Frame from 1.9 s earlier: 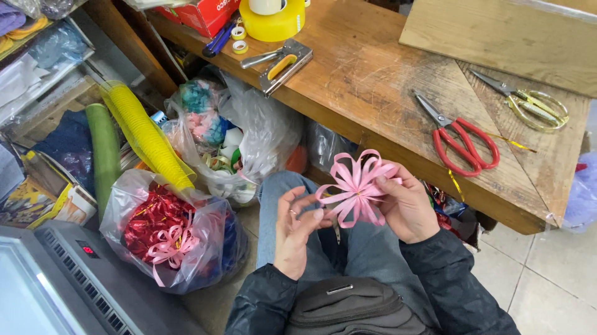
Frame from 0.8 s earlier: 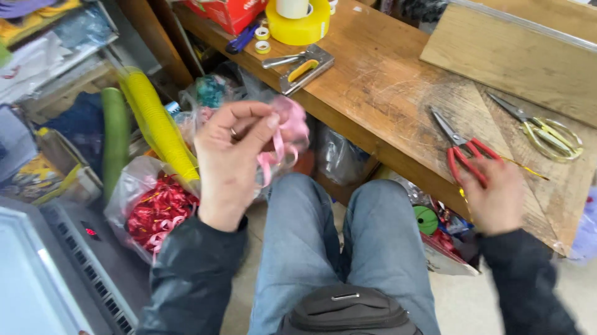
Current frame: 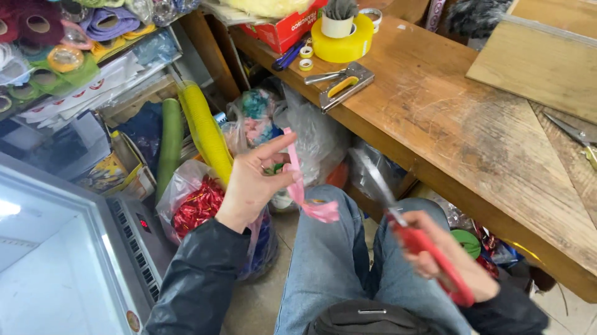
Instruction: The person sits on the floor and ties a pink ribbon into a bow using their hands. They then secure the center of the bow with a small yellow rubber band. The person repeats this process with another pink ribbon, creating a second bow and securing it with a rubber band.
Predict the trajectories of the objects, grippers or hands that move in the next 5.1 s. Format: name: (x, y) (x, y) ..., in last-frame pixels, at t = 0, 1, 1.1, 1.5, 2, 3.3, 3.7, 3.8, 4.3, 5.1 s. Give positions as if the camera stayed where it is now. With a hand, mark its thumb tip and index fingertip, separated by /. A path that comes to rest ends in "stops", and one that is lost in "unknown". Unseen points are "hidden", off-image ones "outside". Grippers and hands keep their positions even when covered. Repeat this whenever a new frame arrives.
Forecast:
pink ribbon bow: (314, 206) (323, 228) (317, 226) (214, 221) (203, 213) stops
red-handled scissors: (410, 237) (417, 233) (427, 231) (481, 208) (520, 170) (549, 193) stops
long pink ribbon: hidden hidden hidden (213, 186) (275, 190) (337, 249) (346, 242) (381, 232) (388, 260) (434, 240)
left hand: (299, 175)/(294, 136) (304, 206)/(302, 160) (293, 205)/(292, 158) (211, 187)/(210, 164) (280, 200)/(284, 180) outside (405, 317)/(422, 323) outside (386, 306)/(378, 324) (363, 246)/(370, 238)
right hand: (416, 260)/(397, 230) (413, 247)/(402, 243) (411, 243)/(416, 243) (470, 217)/(465, 223) (475, 183)/(475, 178) (356, 268)/(352, 242) (362, 256)/(364, 259) (382, 240)/(377, 239) (442, 303)/(445, 257) (459, 276)/(459, 262)

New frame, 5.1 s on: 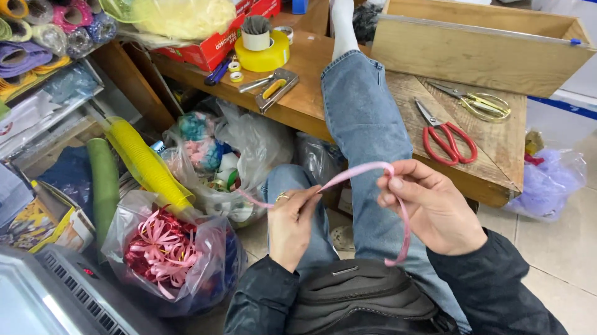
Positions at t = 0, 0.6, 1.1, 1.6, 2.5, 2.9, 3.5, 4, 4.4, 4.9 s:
long pink ribbon: (368, 168) (353, 189) (356, 195) (328, 194) (355, 196) (354, 198) (351, 198) (350, 200) (361, 190) (375, 185)
left hand: (319, 196)/(323, 188) (350, 208)/(352, 204) (356, 211)/(354, 199) (331, 191)/(331, 193) (354, 210)/(352, 200) (352, 208)/(350, 203) (348, 206)/(348, 206) (346, 207)/(345, 206) (337, 199)/(333, 200) (305, 203)/(316, 201)
right hand: (391, 185)/(388, 175) (356, 190)/(355, 187) (352, 181)/(353, 179) (351, 191)/(347, 184) (354, 193)/(354, 189) (350, 194)/(354, 188) (350, 203)/(349, 199) (349, 203)/(347, 201) (363, 189)/(361, 191) (376, 184)/(376, 186)

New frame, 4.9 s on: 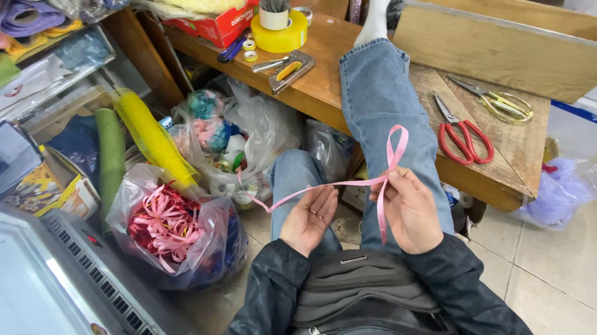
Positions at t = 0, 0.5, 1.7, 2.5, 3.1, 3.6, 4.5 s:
long pink ribbon: (388, 174) (394, 178) (392, 182) (384, 178) (354, 197) (354, 197) (356, 189)
left hand: (313, 188)/(324, 186) (251, 192)/(256, 186) (322, 172)/(330, 176) (324, 187)/(323, 170) (348, 206)/(344, 181) (350, 209)/(345, 186) (302, 188)/(299, 174)
right hand: (389, 173)/(388, 176) (397, 175)/(396, 178) (397, 177)/(398, 178) (393, 172)/(392, 172) (354, 199)/(353, 199) (351, 198)/(349, 198) (377, 189)/(368, 185)

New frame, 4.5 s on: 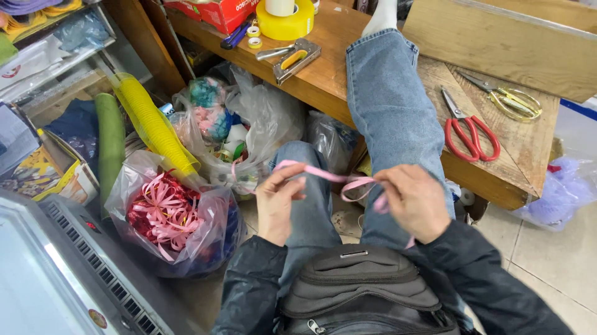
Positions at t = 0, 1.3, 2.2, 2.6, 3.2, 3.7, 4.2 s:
long pink ribbon: (362, 183) (403, 166) (368, 188) (367, 188) (366, 190) (364, 191) (368, 194)
left hand: (306, 180)/(304, 166) (350, 175)/(348, 170) (358, 210)/(354, 179) (360, 210)/(354, 177) (355, 212)/(352, 176) (353, 203)/(349, 179) (360, 208)/(356, 179)
right hand: (383, 184)/(374, 179) (401, 175)/(400, 166) (359, 191)/(354, 189) (357, 190)/(355, 188) (357, 193)/(356, 188) (360, 193)/(362, 189) (360, 198)/(359, 196)

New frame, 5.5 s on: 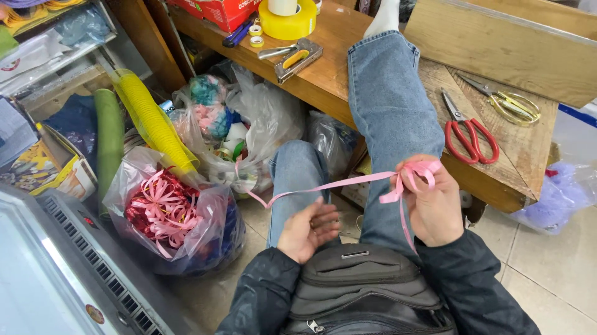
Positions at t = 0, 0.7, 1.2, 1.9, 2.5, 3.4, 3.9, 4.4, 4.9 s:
long pink ribbon: (406, 177) (379, 204) (389, 202) (381, 207) (379, 207) (446, 161) (492, 163) (450, 152) (380, 188)
left hand: (319, 198)/(331, 205) (305, 164)/(296, 165) (344, 187)/(345, 172) (360, 211)/(361, 172) (363, 213)/(363, 171) (334, 182)/(331, 164) (357, 157)/(359, 149) (359, 136)/(359, 137) (341, 201)/(346, 189)
right hand: (400, 169)/(407, 163) (374, 192)/(375, 188) (380, 191)/(382, 185) (367, 203)/(366, 194) (362, 204)/(360, 197) (475, 149)/(461, 143) (535, 157)/(514, 141) (445, 158)/(442, 148) (369, 193)/(370, 187)

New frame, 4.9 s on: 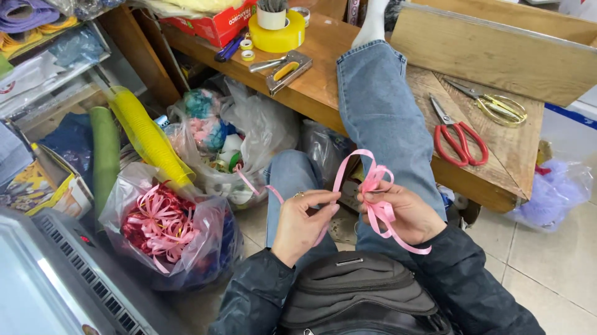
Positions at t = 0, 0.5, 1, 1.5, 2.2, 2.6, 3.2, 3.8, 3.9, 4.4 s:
long pink ribbon: (373, 193) (367, 201) (364, 202) (363, 202) (395, 183) (397, 187) (380, 203) (380, 212) (380, 212) (359, 216)
left hand: (335, 207)/(339, 195) (345, 223)/(342, 196) (351, 227)/(344, 192) (353, 229)/(346, 189) (305, 212)/(310, 214) (312, 211)/(326, 210) (283, 177)/(279, 176) (313, 192)/(311, 171) (315, 195)/(314, 173) (339, 220)/(337, 188)
right hand: (363, 198)/(364, 192) (358, 202)/(353, 197) (356, 202)/(348, 197) (353, 201)/(346, 197) (384, 178)/(388, 171) (386, 181)/(393, 176) (371, 198)/(375, 194) (372, 206)/(370, 198) (368, 205)/(366, 199) (341, 209)/(339, 205)

